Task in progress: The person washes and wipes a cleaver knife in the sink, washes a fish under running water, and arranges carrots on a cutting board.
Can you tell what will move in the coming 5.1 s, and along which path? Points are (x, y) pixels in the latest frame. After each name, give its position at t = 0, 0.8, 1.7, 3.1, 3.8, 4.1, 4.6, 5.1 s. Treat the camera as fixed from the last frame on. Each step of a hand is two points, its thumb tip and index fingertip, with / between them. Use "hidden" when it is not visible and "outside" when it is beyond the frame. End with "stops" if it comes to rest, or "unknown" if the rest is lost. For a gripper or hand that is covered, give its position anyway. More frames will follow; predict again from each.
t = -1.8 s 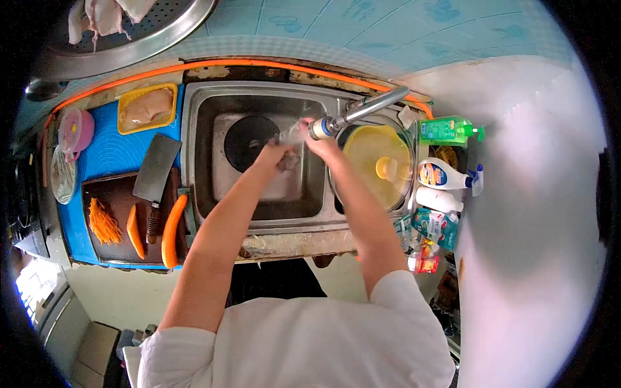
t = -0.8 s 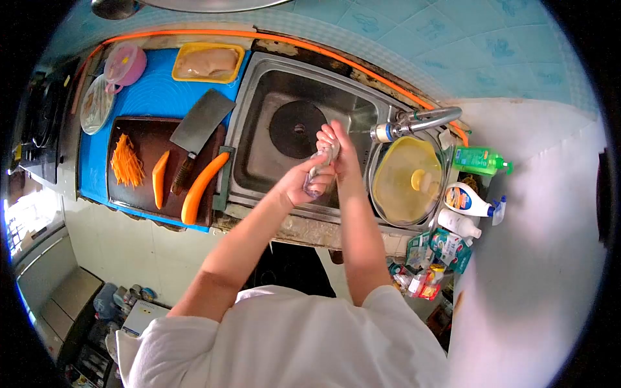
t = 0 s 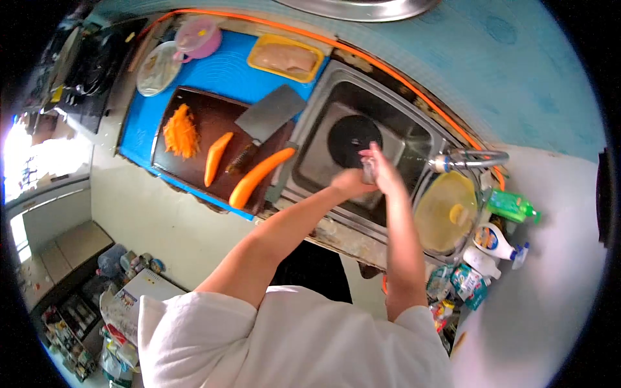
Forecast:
white dishcloth: (368, 171) (380, 181) (366, 176) (349, 172) (383, 181) (380, 171) (372, 190) (359, 215)
left hand: (377, 190)/(361, 186) (395, 186)/(383, 185) (366, 176)/(362, 165) (364, 182)/(372, 169) (402, 192)/(423, 169) (397, 150)/(408, 134) (331, 157)/(341, 178) (316, 201)/(310, 192)
right hand: (373, 146)/(361, 153) (392, 129)/(393, 155) (373, 171)/(372, 173) (457, 153)/(452, 161) (404, 195)/(416, 174) (407, 213)/(407, 194) (389, 219)/(393, 172) (414, 229)/(420, 215)

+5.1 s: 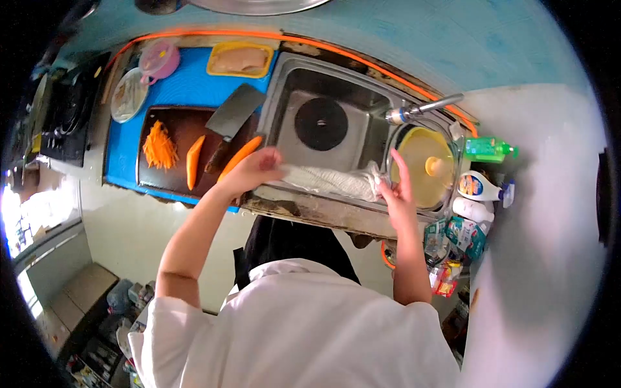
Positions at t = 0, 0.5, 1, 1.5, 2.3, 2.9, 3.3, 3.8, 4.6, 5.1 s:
white dishcloth: (332, 181) (487, 116) (444, 103) stops
cleaver with wooden handle: (231, 120) (231, 120) (231, 120) (231, 120) (231, 120) (231, 120) (231, 120) (231, 120) (229, 120) (272, 138)
long curved carrot: (242, 155) (242, 155) (242, 155) (242, 155) (178, 136) (152, 116) stops
short cut carrot piece: (193, 160) (193, 160) (193, 160) (194, 156) (137, 191) (124, 181) (120, 160) (175, 147) (141, 136) (142, 143)
left hand: (285, 172)/(278, 166) (449, 91)/(459, 92) (284, 154)/(281, 152) (195, 174)/(182, 162) (134, 200)/(136, 190) (121, 190)/(122, 180) (117, 172)/(117, 158) (175, 162)/(169, 148) (139, 150)/(133, 141) (138, 153)/(133, 148)
right hand: (383, 178)/(385, 164) (535, 156)/(535, 145) (416, 178)/(413, 177) (236, 184)/(229, 175) (175, 145)/(160, 129) (147, 122)/(141, 110) (146, 118)/(146, 105) (278, 148)/(281, 140) (211, 150)/(219, 146) (237, 155)/(246, 143)

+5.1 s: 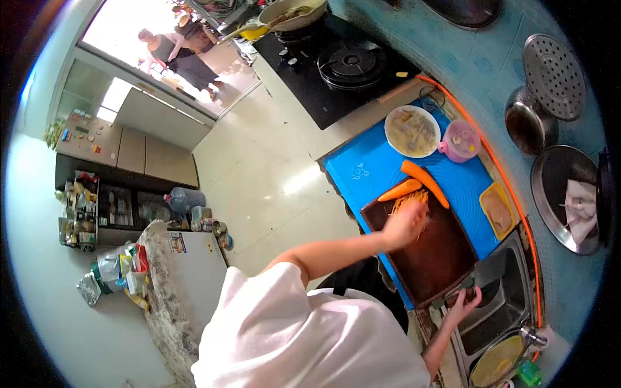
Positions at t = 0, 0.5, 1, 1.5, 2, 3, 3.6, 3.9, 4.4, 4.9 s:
cleaver with wooden handle: (482, 294) (505, 309) (496, 319) (501, 306) (504, 315) (499, 314) (499, 311) (504, 309) (506, 316) (513, 313)
left hand: (427, 221)/(424, 211) (494, 319)/(480, 316) (482, 329)/(480, 326) (487, 327)/(485, 319) (490, 332)/(488, 326) (486, 333)/(489, 324) (491, 319)/(488, 318) (498, 311)/(491, 322) (500, 316)/(494, 330) (506, 316)/(500, 329)
right hand: (465, 289)/(474, 286) (491, 318)/(488, 316) (476, 324)/(475, 318) (522, 330)/(526, 330) (524, 326)/(530, 325) (505, 308)/(510, 296) (514, 309)/(512, 306) (508, 306)/(513, 296) (511, 297)/(519, 294) (501, 309)/(509, 306)

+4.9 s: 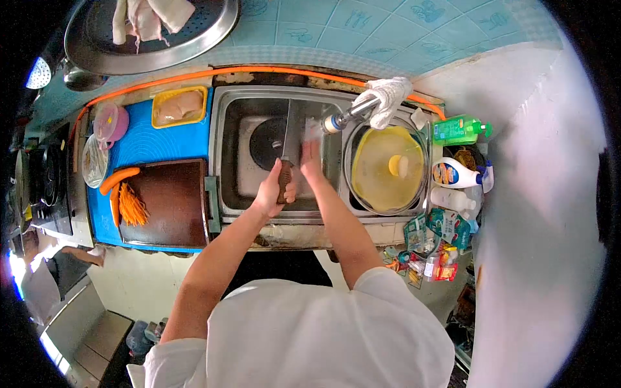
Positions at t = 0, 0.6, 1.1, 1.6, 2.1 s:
cleaver with wooden handle: (295, 141) (270, 158) (261, 167) (279, 176) (250, 204)
left hand: (277, 160)/(292, 174) (269, 186)/(257, 185) (259, 214)/(244, 196) (112, 215)/(105, 208) (108, 222)/(101, 217)
right hand: (299, 146)/(307, 132) (369, 106)/(375, 101) (265, 172)/(270, 172) (272, 189)/(288, 182) (251, 213)/(260, 201)

